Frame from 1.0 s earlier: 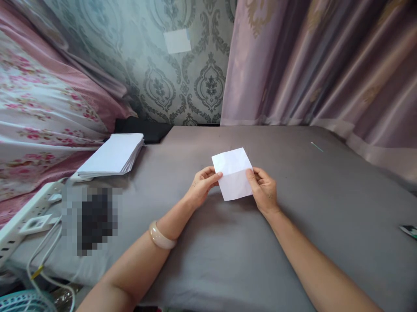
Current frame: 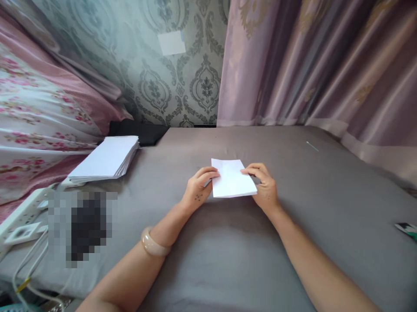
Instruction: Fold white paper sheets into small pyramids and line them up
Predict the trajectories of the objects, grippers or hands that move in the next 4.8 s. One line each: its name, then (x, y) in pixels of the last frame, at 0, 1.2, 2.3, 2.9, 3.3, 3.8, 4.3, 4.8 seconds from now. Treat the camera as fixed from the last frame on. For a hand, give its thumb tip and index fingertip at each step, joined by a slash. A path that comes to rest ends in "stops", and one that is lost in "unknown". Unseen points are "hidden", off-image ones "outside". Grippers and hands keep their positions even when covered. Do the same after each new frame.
small white paper sheet: (233, 179) (224, 175) (229, 175) (226, 174) (222, 177) stops
left hand: (215, 179)/(221, 177) (216, 180)/(211, 184) (213, 182)/(220, 177) (214, 181)/(219, 179) (221, 190)/(218, 193) (217, 187)/(218, 190) (218, 187)/(216, 188) (217, 186)/(215, 187)
right hand: (244, 177)/(241, 173) (233, 176)/(238, 184) (243, 180)/(238, 175) (243, 183)/(234, 173) (231, 192)/(226, 190) (233, 181)/(233, 189) (232, 180)/(238, 187) (231, 181)/(238, 186)

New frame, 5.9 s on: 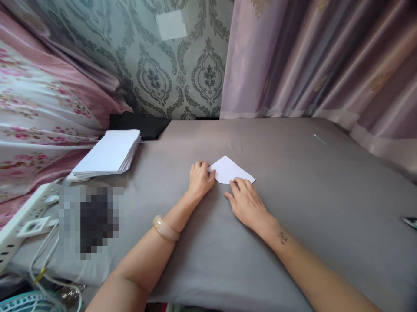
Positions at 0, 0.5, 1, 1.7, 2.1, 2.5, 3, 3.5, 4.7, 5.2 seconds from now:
small white paper sheet: (229, 172) (223, 175) (227, 176) (228, 174) (227, 174) (227, 173) (223, 173) (222, 175) (225, 180) (225, 181)
left hand: (213, 171)/(210, 167) (214, 186)/(218, 181) (215, 191)/(224, 188) (220, 178)/(220, 172) (220, 179)/(221, 172) (220, 179)/(220, 176) (217, 180)/(210, 171) (212, 177)/(212, 172) (213, 175)/(215, 177) (216, 177)/(219, 177)
right hand: (227, 193)/(226, 184) (232, 184)/(227, 178) (235, 182)/(229, 184) (244, 186)/(230, 184) (247, 188)/(230, 185) (234, 183)/(233, 190) (228, 181)/(223, 179) (227, 182)/(224, 183) (225, 182)/(227, 171) (225, 184)/(227, 177)

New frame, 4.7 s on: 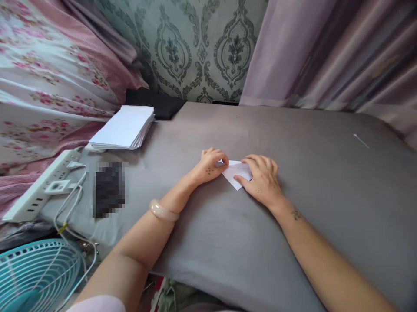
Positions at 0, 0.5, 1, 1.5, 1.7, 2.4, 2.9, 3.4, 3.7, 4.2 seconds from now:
small white paper sheet: (237, 172) (237, 173) (237, 173) (238, 173) (238, 173) (241, 169) (244, 165) (243, 171) stops
left hand: (225, 165)/(227, 167) (227, 168)/(231, 168) (218, 174)/(226, 176) (227, 168)/(221, 169) (224, 166)/(224, 161) (229, 166)/(230, 163) (228, 165)/(227, 167) (227, 175)/(227, 177) (226, 172)/(218, 175) (225, 171)/(219, 173)
right hand: (237, 175)/(241, 163) (236, 176)/(240, 169) (246, 177)/(245, 180) (248, 171)/(249, 162) (249, 171)/(250, 164) (255, 172)/(251, 166) (265, 168)/(255, 169) (259, 180)/(257, 180) (261, 176)/(265, 183) (259, 176)/(264, 182)

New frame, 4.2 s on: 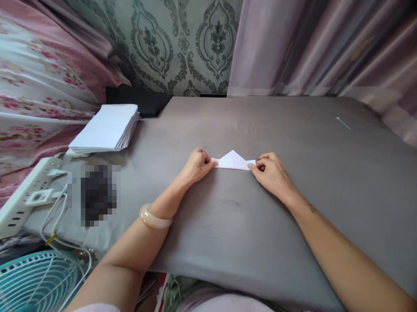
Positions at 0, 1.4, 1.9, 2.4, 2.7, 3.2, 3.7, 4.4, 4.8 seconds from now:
small white paper sheet: (233, 161) (236, 163) (242, 150) (236, 170) (231, 169) (227, 161) (220, 153) (218, 159) (219, 162)
left hand: (216, 163)/(210, 166) (229, 167)/(228, 169) (233, 151)/(234, 156) (232, 153)/(232, 154) (227, 149)/(226, 154) (223, 143)/(223, 147) (212, 135)/(217, 137) (216, 136)/(219, 138) (218, 138)/(221, 140)
right hand: (250, 165)/(255, 170) (263, 175)/(246, 167) (254, 143)/(249, 138) (232, 160)/(232, 158) (237, 157)/(239, 148) (235, 150)/(231, 143) (226, 142)/(218, 132) (224, 140)/(219, 129) (224, 138)/(221, 133)

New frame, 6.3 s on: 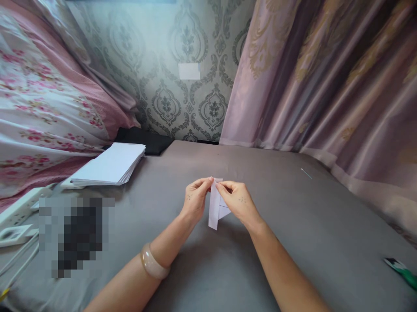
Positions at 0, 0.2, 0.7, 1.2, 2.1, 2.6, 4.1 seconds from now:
small white paper sheet: (217, 204) (215, 205) (213, 204) (215, 204) (210, 202) (208, 205) (213, 207)
right hand: (216, 184)/(211, 189) (217, 186)/(214, 193) (215, 186)/(221, 195) (213, 188)/(214, 182) (211, 190)/(207, 179) (217, 193)/(208, 178) (211, 187)/(212, 192)

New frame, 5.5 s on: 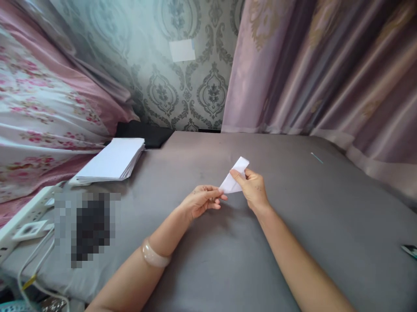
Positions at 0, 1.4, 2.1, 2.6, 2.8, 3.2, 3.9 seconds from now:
small white paper sheet: (233, 178) (212, 194) (214, 195) (214, 196) (213, 196) (216, 197) (222, 200)
left hand: (225, 191)/(224, 193) (209, 174)/(209, 177) (214, 177)/(214, 173) (216, 178)/(216, 173) (216, 178)/(216, 172) (217, 179)/(218, 172) (221, 181)/(222, 177)
right hand: (232, 170)/(233, 175) (216, 183)/(212, 176) (217, 179)/(214, 174) (218, 178)/(213, 172) (218, 177)/(213, 171) (220, 175)/(215, 173) (221, 174)/(219, 178)

